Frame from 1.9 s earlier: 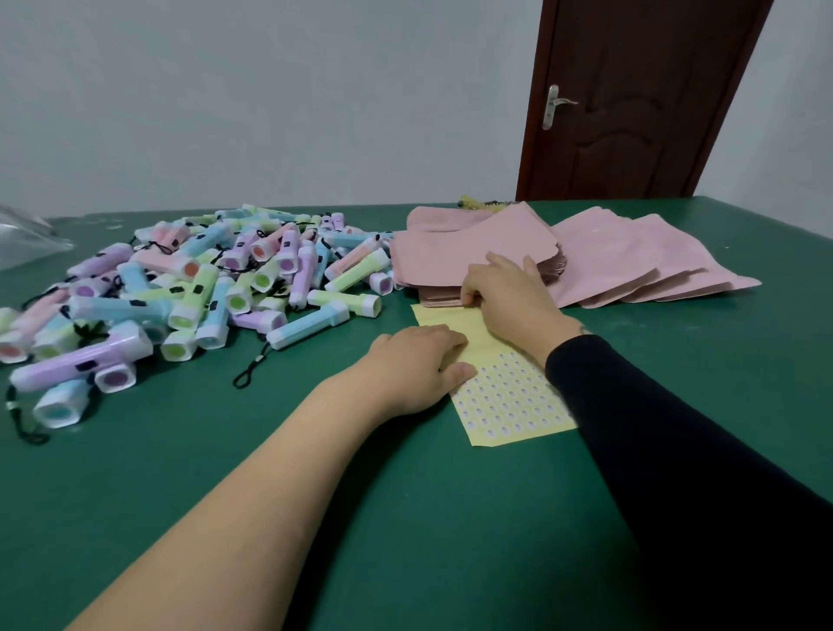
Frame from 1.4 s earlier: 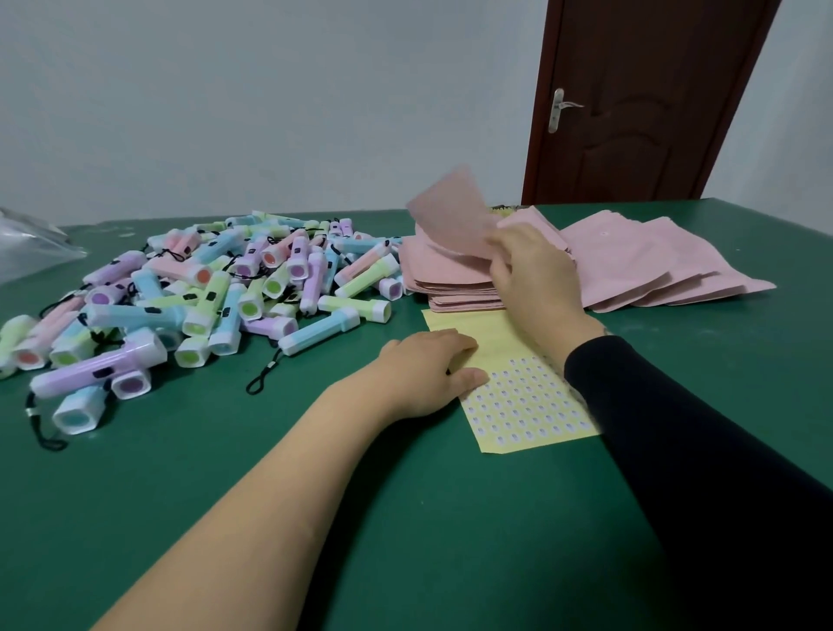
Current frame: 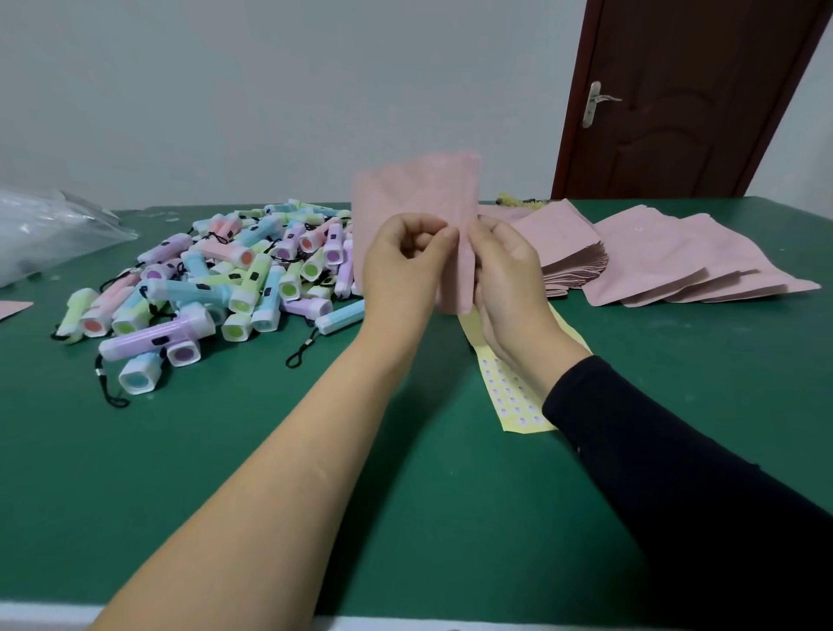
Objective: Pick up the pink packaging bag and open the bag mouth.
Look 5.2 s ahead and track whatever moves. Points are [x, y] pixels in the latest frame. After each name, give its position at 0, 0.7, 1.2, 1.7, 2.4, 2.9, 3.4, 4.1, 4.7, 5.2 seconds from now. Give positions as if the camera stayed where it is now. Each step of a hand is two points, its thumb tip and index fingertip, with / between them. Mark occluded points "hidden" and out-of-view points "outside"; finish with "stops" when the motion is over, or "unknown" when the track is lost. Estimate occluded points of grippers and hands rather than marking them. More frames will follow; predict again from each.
pink zip packaging bag: [415, 221] [420, 207] [424, 207] [406, 210] [415, 208] [411, 230] [406, 217] [427, 204] [455, 221] [448, 202]
left hand: [447, 231]/[445, 228] [457, 219]/[447, 227] [447, 218]/[452, 224] [436, 231]/[445, 239] [430, 246]/[431, 274] [430, 259]/[433, 284] [436, 272]/[417, 235] [443, 270]/[447, 218] [432, 268]/[438, 204] [427, 271]/[438, 194]
right hand: [465, 226]/[452, 237] [459, 225]/[443, 230] [459, 224]/[450, 221] [461, 239]/[440, 241] [455, 254]/[446, 203] [460, 263]/[448, 235] [449, 292]/[432, 215] [467, 281]/[442, 246] [470, 266]/[442, 233] [466, 274]/[445, 257]

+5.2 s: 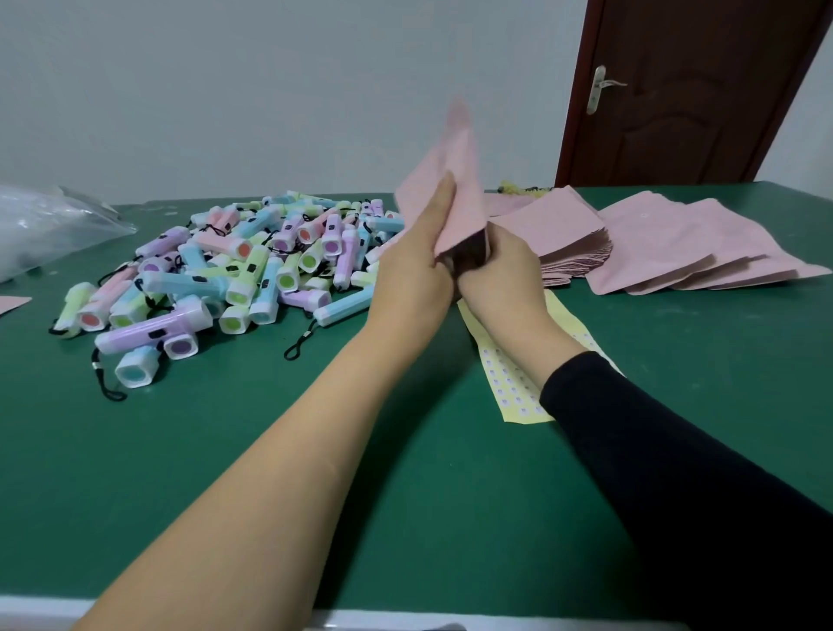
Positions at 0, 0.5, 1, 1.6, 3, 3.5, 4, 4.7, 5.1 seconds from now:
pink zip packaging bag: [446, 189] [455, 182] [436, 226] [396, 229] [382, 232] [395, 227] [409, 230] [423, 237] [416, 240]
left hand: [426, 260]/[436, 181] [441, 264]/[471, 180] [470, 217]/[486, 242] [412, 186]/[452, 227] [314, 194]/[394, 226] [423, 195]/[468, 239] [414, 203]/[455, 223] [438, 218]/[475, 235] [432, 222]/[461, 237]
right hand: [466, 263]/[444, 245] [498, 252]/[488, 203] [495, 267]/[457, 198] [448, 240]/[467, 269] [428, 283]/[447, 297] [411, 293]/[413, 283] [396, 301]/[410, 313] [395, 304]/[400, 285] [395, 296]/[408, 284]

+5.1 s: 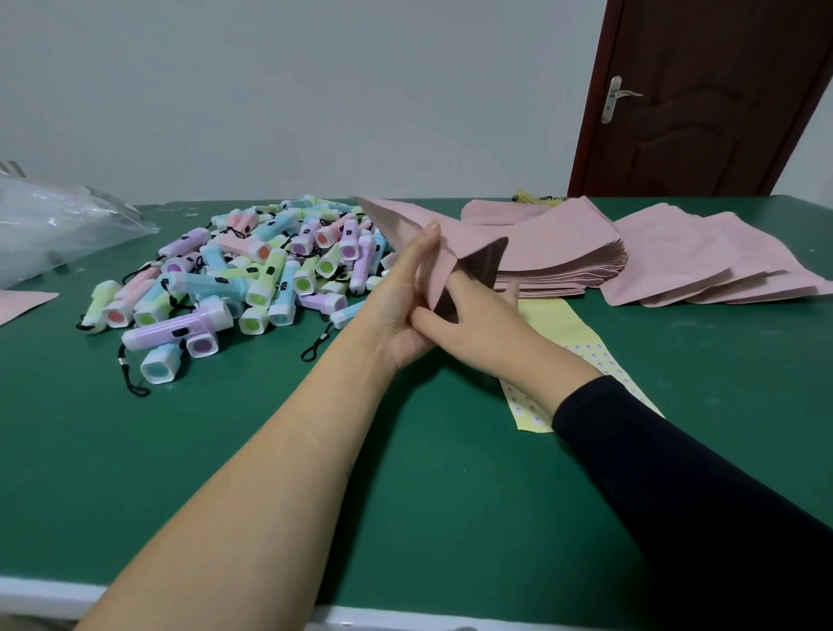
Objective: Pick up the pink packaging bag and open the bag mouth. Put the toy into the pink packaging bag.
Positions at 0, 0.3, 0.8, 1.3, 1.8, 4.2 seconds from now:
pink zip packaging bag: [433, 247] [423, 240] [443, 246] [328, 213] [336, 214] [448, 208]
light blue toy flashlight: [349, 314] [349, 314] [349, 314] [349, 314] [364, 303] [454, 235]
left hand: [450, 230]/[478, 246] [438, 227]/[467, 236] [448, 220]/[490, 235] [312, 185]/[363, 207] [302, 192]/[370, 197] [381, 163]/[507, 204]
right hand: [412, 302]/[424, 290] [434, 289]/[432, 307] [443, 289]/[437, 283] [463, 260]/[440, 232] [402, 316]/[396, 296] [498, 252]/[488, 240]

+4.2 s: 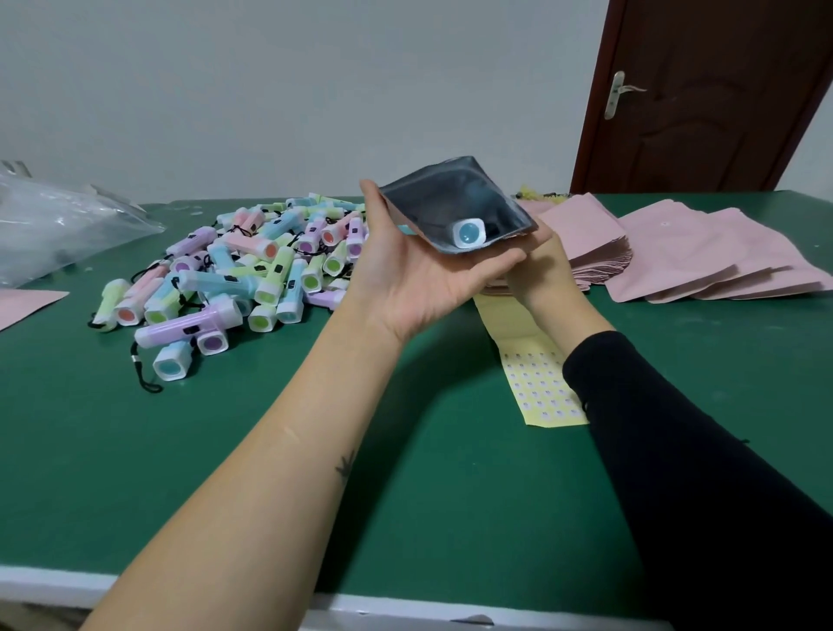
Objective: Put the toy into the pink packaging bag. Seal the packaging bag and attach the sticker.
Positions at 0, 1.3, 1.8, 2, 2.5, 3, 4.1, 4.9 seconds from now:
pink zip packaging bag: [456, 206] [444, 235] [434, 251] [430, 248] [434, 253] [442, 247] [455, 240] [451, 232]
left hand: [390, 162]/[515, 201] [407, 242]/[410, 245] [412, 251]/[407, 249] [411, 244]/[403, 241] [413, 249]/[404, 244] [429, 252]/[418, 243] [443, 274]/[434, 265] [431, 263]/[420, 248]
right hand: [505, 249]/[494, 237] [454, 287]/[455, 278] [448, 292]/[444, 280] [445, 289]/[439, 276] [449, 263]/[451, 261] [452, 256]/[456, 256] [463, 252]/[469, 245] [447, 268]/[449, 258]

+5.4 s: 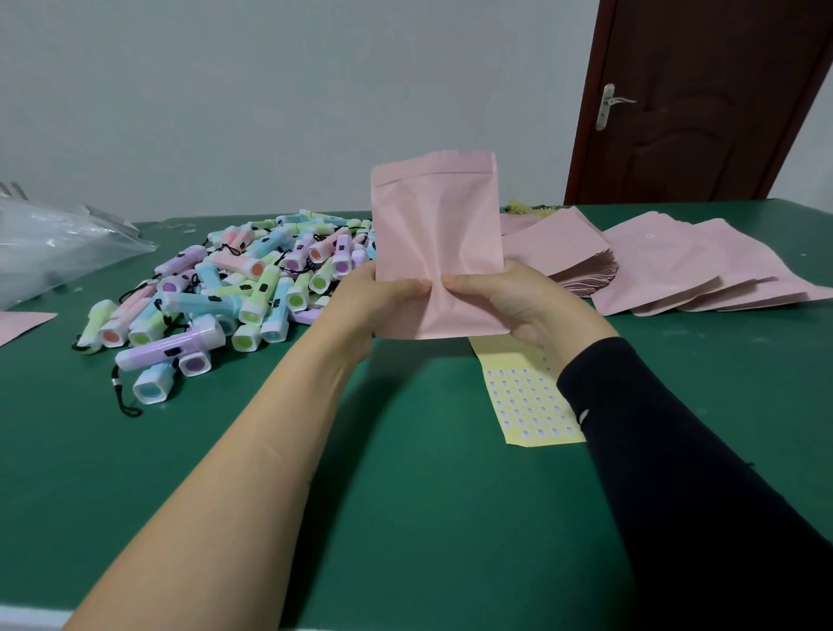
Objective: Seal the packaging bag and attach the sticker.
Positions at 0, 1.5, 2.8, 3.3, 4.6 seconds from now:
pink zip packaging bag: [437, 246] [423, 283] [433, 313] [432, 325] [444, 338]
left hand: [429, 282]/[416, 269] [416, 261]/[419, 270] [417, 293]/[414, 284] [415, 304]/[413, 285] [389, 295]/[380, 300]
right hand: [438, 283]/[438, 274] [426, 266]/[430, 274] [430, 295]/[439, 289] [430, 294]/[439, 289] [446, 312]/[453, 299]

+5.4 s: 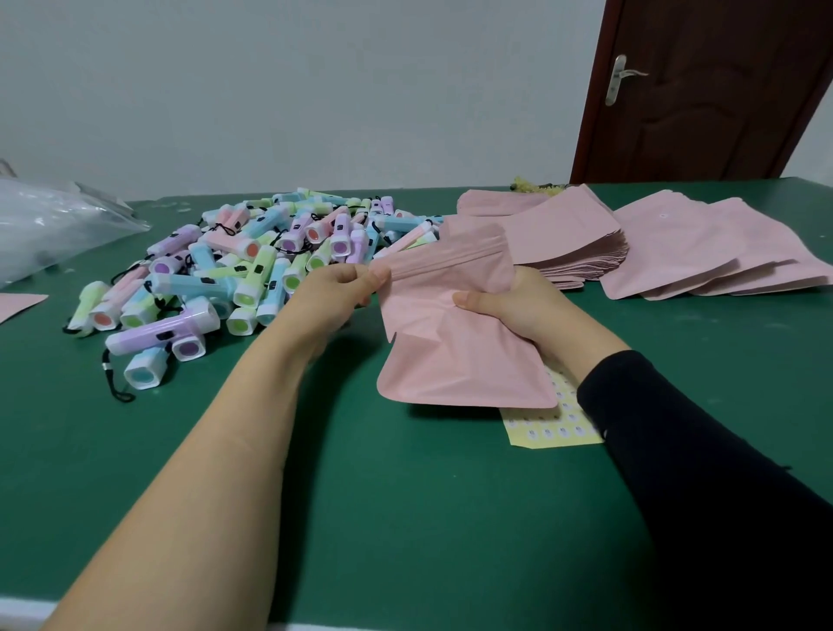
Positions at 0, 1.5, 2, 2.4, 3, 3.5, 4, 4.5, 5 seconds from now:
pink zip packaging bag: [456, 319] [450, 326] [448, 341] [447, 342] [442, 345] [439, 350] [437, 352] [440, 341] [445, 338]
left hand: [384, 266]/[387, 289] [400, 273]/[392, 276] [409, 280]/[403, 289] [418, 279]/[405, 292] [430, 269]/[425, 282] [448, 256]/[444, 267] [440, 257]/[436, 271] [419, 262]/[409, 285] [410, 265]/[395, 287]
right hand: [452, 295]/[458, 281] [443, 297]/[447, 281] [437, 308]/[435, 284] [436, 310]/[435, 289] [432, 311]/[430, 295] [423, 314]/[428, 304] [424, 317]/[424, 307] [426, 307]/[429, 288] [428, 301]/[435, 283]

